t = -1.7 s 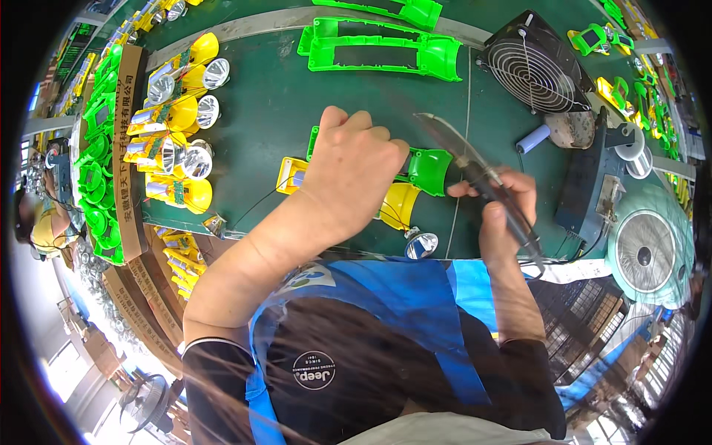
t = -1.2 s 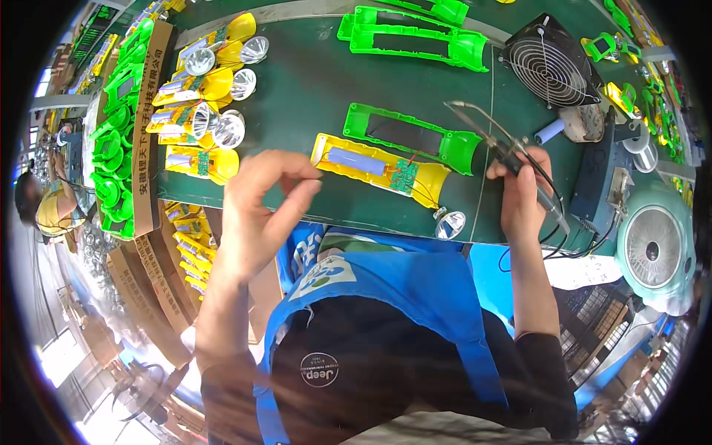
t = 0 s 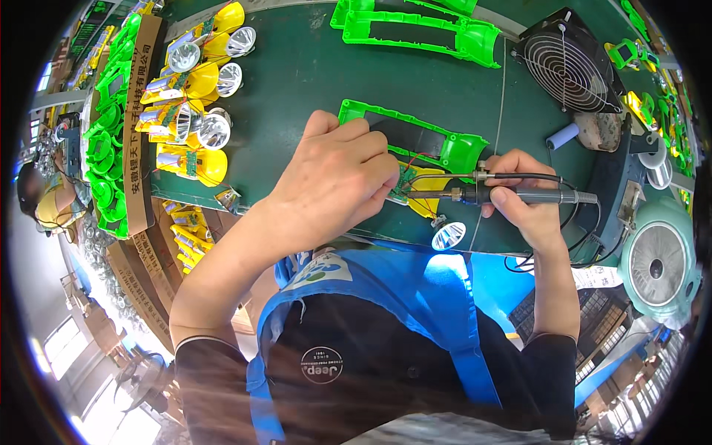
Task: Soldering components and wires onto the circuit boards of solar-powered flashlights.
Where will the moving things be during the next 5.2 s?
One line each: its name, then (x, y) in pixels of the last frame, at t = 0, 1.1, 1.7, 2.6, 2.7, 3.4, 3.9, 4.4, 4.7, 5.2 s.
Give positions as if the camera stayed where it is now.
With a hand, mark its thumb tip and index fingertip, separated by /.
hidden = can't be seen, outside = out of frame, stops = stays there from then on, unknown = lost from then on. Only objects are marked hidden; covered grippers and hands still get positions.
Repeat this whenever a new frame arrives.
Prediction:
soldering iron with solder feed tube: (489, 196) (532, 186) (491, 78) (498, 155) (501, 155) (500, 158) (467, 124) (596, 213) (543, 215) (514, 194)
yellow flashlight body with circuit board: (389, 184) (397, 180) (377, 190) outside outside outside outside outside outside hidden
green flashlight shell with solar panel: (414, 136) (414, 136) (382, 165) outside outside outside outside outside outside hidden
yellow flashlight body with circuit board: hidden hidden outside outside outside outside (291, 14) (384, 132) (419, 143) (415, 145)
green flashlight shell with solar panel: (421, 37) (421, 37) (410, 53) (480, 131) (479, 132) (470, 134) (444, 91) stops
left hand: (376, 184)/(379, 183) (381, 187)/(383, 183) (336, 197)/(344, 163) outside outside outside (283, 58)/(323, 13) (370, 179)/(355, 109) (401, 135)/(429, 110) (407, 154)/(415, 151)
right hand: (490, 190)/(493, 182) (555, 193)/(537, 172) (482, 93)/(496, 80) (479, 179)/(501, 164) (482, 180)/(502, 165) (480, 188)/(501, 170) (453, 160)/(472, 141) (581, 237)/(612, 235) (560, 224)/(550, 209) (521, 193)/(521, 184)

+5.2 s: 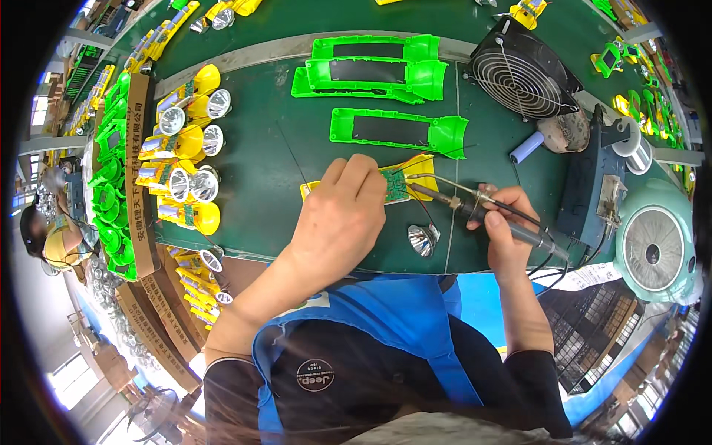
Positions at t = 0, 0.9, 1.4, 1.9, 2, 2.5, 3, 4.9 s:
soldering iron with solder feed tube: (481, 214) (469, 217) (471, 215) (471, 213) (484, 213) (482, 215) (493, 209) (453, 182)
yellow flashlight body with circuit board: (378, 184) (375, 186) (375, 186) (376, 187) (376, 187) (377, 186) (379, 186) (334, 211)
green flashlight shell with solar panel: (397, 131) (397, 131) (397, 131) (397, 131) (397, 131) (397, 131) (397, 131) (394, 169)
left hand: (371, 193)/(375, 191) (370, 195)/(372, 190) (372, 193)/(374, 190) (373, 202)/(375, 185) (372, 199)/(376, 184) (374, 194)/(375, 187) (372, 200)/(376, 187) (353, 158)/(358, 153)
right hand: (486, 212)/(487, 202) (471, 222)/(481, 211) (479, 217)/(482, 205) (476, 219)/(483, 208) (483, 221)/(488, 208) (487, 215)/(491, 203) (504, 209)/(504, 199) (450, 179)/(456, 172)

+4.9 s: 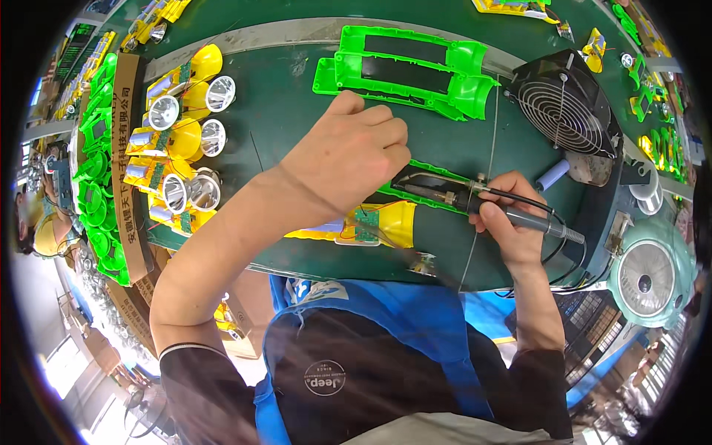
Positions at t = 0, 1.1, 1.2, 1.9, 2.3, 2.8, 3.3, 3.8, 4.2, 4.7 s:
soldering iron with solder feed tube: (481, 206) (499, 215) (500, 215) (526, 216) (531, 186) (502, 193) (511, 214) (508, 211) (531, 215) (525, 220)
green flashlight shell with solar panel: (421, 185) (434, 188) (434, 188) (437, 190) (438, 190) (418, 204) (416, 200) (411, 199) stops
left hand: (378, 169)/(385, 165) (378, 165)/(383, 166) (377, 165)/(381, 166) (386, 180)/(393, 173) (390, 204)/(394, 200) (414, 205)/(420, 206) (404, 209)/(413, 207) (408, 203)/(408, 206) stops
right hand: (479, 204)/(484, 195) (513, 222)/(510, 205) (515, 222)/(511, 203) (542, 235)/(539, 212) (548, 201)/(541, 176) (527, 208)/(513, 184) (510, 210)/(510, 199) (506, 209)/(506, 200) (540, 231)/(538, 212) (537, 212)/(527, 204)

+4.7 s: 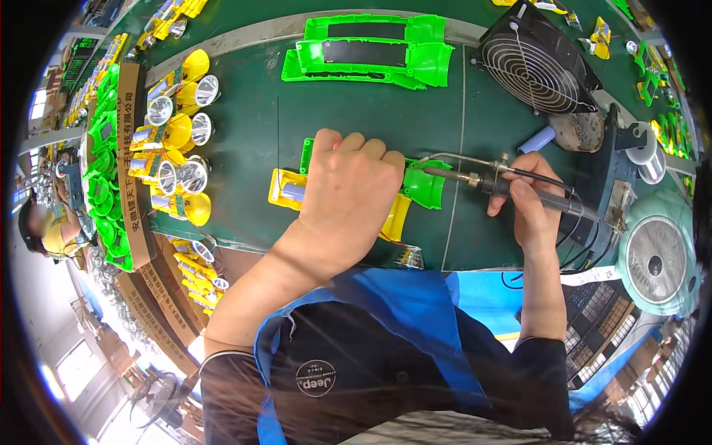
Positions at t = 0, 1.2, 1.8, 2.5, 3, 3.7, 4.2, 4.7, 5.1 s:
soldering iron with solder feed tube: (506, 189) (476, 208) (461, 211) (456, 224) (497, 209) (436, 60) (468, 188) (448, 177) (440, 178)
yellow flashlight body with circuit board: (339, 201) (355, 206) (351, 205) (349, 209) (347, 213) (297, 210) outside outside outside
green flashlight shell with solar panel: (376, 172) (372, 165) (372, 165) (372, 165) (372, 165) (289, 179) outside outside outside
green flashlight shell with solar panel: (373, 56) (373, 56) (373, 56) (373, 56) (373, 56) (364, 59) (424, 170) (424, 170) (416, 171)
left hand: (382, 175)/(380, 179) (333, 216)/(341, 216) (342, 218)/(340, 215) unknown
right hand: (517, 178)/(509, 172) (489, 202)/(483, 194) (469, 198)/(469, 193) (460, 223)/(463, 207) (515, 226)/(510, 197) (434, 62)/(430, 37) (458, 200)/(471, 200) (444, 203)/(454, 184) (439, 199)/(443, 184)

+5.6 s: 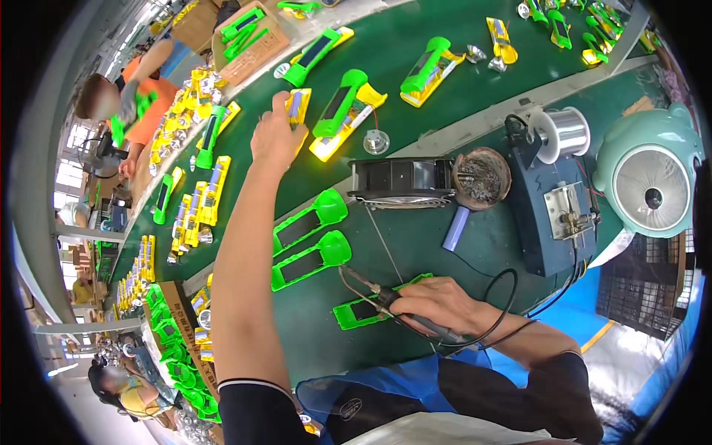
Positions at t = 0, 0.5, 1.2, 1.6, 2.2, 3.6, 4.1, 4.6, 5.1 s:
soldering iron with solder feed tube: (394, 301) (368, 295) (457, 321) (417, 318) (411, 322) (414, 319) (417, 314) (409, 321) (418, 311)
yellow flashlight body with circuit board: (291, 116) (308, 346) (353, 311) (345, 315) (343, 319) stops
green flashlight shell with solar panel: (380, 304) (345, 296) (345, 282) stops
left hand: (304, 128)/(287, 101) (306, 373)/(286, 336) (339, 315)/(335, 305) (339, 329)/(335, 326) stops
right hand: (405, 316)/(396, 309) (372, 306)/(359, 297) (466, 325)/(467, 306) (416, 321)/(421, 310) (412, 325)/(417, 314) (412, 318)/(419, 307) (421, 315)/(427, 302) (410, 322)/(415, 311) (423, 317)/(426, 302)

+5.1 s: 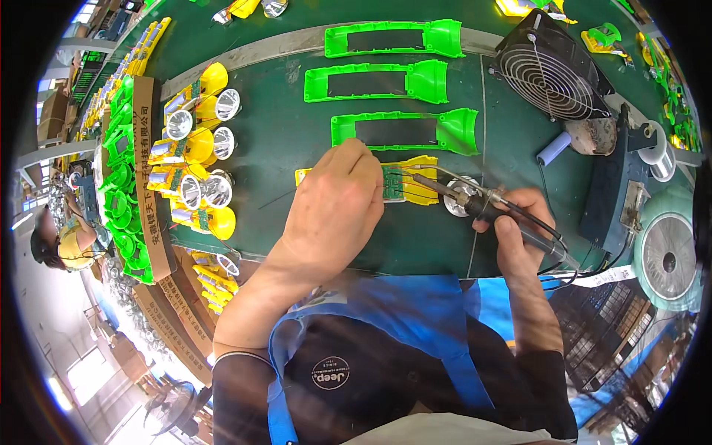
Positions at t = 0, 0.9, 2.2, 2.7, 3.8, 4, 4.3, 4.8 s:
soldering iron with solder feed tube: (487, 209) (530, 184) (495, 170) (484, 169) (520, 180) (518, 182) (518, 183) (530, 166)
yellow flashlight body with circuit board: (372, 182) (378, 182) (344, 193) stops
green flashlight shell with solar panel: (403, 131) (403, 131) (418, 154) (415, 154) (430, 154) stops
right hand: (495, 219)/(499, 203) (542, 205)/(545, 177) (497, 163)/(496, 157) (479, 156)/(484, 153) (538, 184)/(532, 170) (533, 188)/(528, 174) (536, 191)/(529, 176) (546, 180)/(544, 158)

